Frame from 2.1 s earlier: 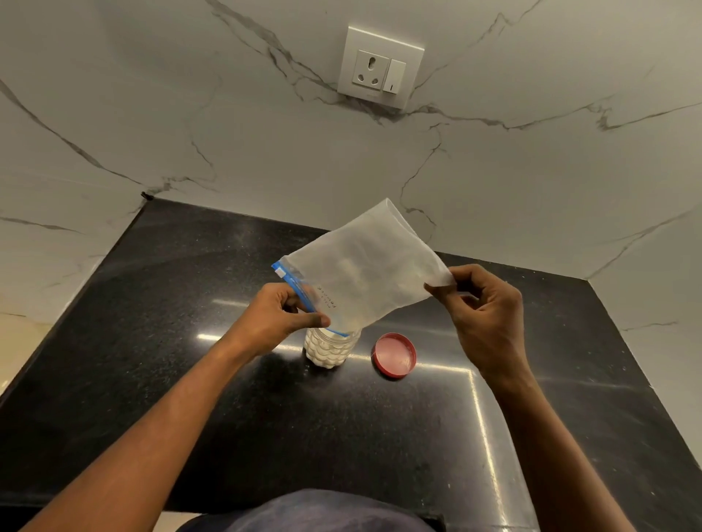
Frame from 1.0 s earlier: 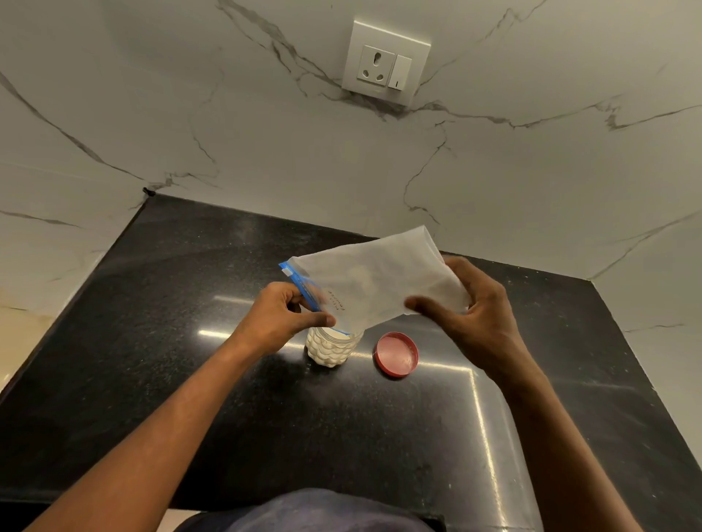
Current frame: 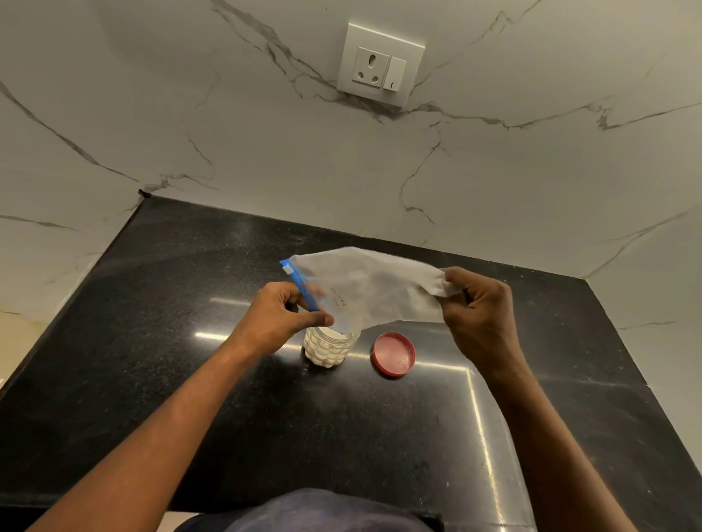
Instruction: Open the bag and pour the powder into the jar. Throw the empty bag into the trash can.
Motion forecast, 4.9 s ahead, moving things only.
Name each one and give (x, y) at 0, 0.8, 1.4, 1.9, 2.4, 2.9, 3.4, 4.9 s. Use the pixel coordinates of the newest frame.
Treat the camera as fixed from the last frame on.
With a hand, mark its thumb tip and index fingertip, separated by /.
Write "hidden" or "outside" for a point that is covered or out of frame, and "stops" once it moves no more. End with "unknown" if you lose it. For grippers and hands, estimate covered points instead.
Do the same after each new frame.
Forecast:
clear plastic bag with blue zipper: (367, 287) (367, 285) (401, 256) (390, 261) (407, 282) (425, 289) (394, 264) (383, 272)
left hand: (328, 319)/(324, 302) (330, 317)/(326, 295) (364, 208)/(368, 196) (412, 204)/(425, 197) (465, 226)/(462, 217) (384, 202)/(382, 199) (370, 239)/(372, 232) (368, 260)/(376, 252)
right hand: (432, 289)/(425, 279) (429, 275)/(421, 273) (450, 310)/(484, 269) (471, 229)/(475, 211) (471, 237)/(465, 225) (522, 232)/(519, 226) (485, 231)/(466, 226) (400, 261)/(408, 244)

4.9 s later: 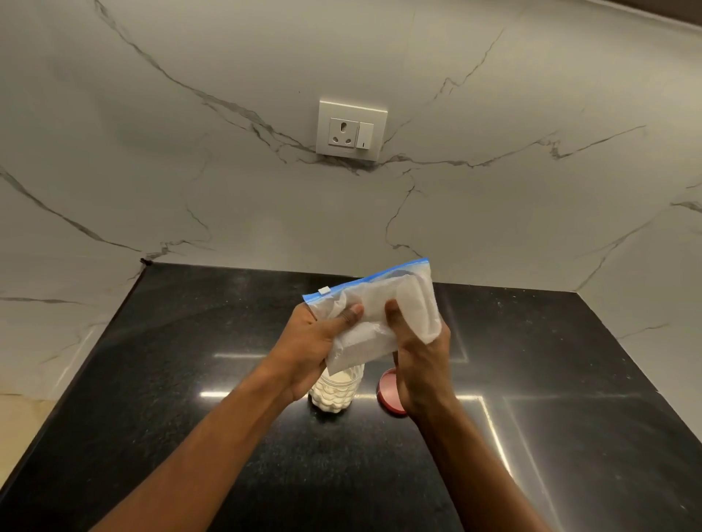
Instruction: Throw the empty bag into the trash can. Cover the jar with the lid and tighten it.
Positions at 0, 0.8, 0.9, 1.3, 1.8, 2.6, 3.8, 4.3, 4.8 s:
clear plastic bag with blue zipper: (375, 313) (352, 328) (357, 327) (365, 335) (349, 337) outside outside outside hidden
left hand: (360, 304)/(366, 294) (351, 306)/(367, 301) (352, 306)/(365, 300) (347, 326)/(369, 316) (327, 329)/(331, 319) outside outside outside outside
right hand: (389, 301)/(394, 285) (359, 359)/(361, 294) (375, 334)/(385, 288) (387, 337)/(380, 329) (361, 357)/(359, 328) outside outside outside outside

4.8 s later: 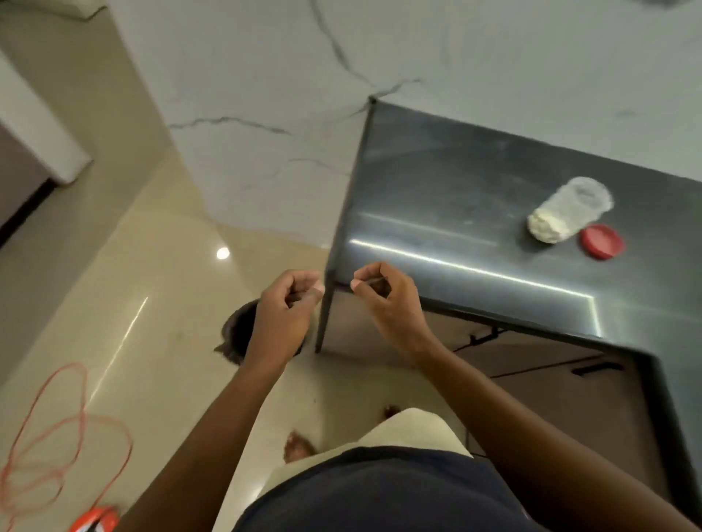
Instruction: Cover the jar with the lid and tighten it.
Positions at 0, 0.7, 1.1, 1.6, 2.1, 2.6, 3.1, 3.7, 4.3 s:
red round lid: (602, 241) (602, 241) (593, 237) (650, 178) (596, 186) (588, 196) (597, 190) (578, 196) (586, 199)
left hand: (318, 286)/(320, 279) (558, 235)/(546, 209) (598, 234)/(560, 187) (596, 227)/(566, 192) (592, 230)/(566, 195) stops
right hand: (355, 282)/(356, 280) (601, 241)/(608, 237) (591, 251)/(587, 220) (646, 180)/(654, 194) (585, 204)/(597, 186) (580, 174)/(611, 189) (601, 194)/(614, 206) (564, 194)/(574, 182) (590, 218)/(568, 175)

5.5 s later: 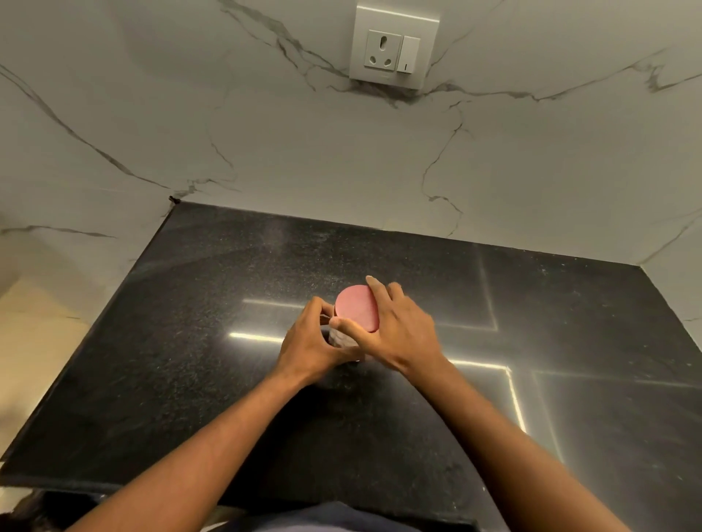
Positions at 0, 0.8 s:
clear textured jar: (346, 333) (344, 264)
red round lid: (358, 308) (346, 240)
left hand: (369, 352)/(337, 314) (340, 275)/(332, 237)
right hand: (336, 321)/(370, 279) (332, 262)/(360, 240)

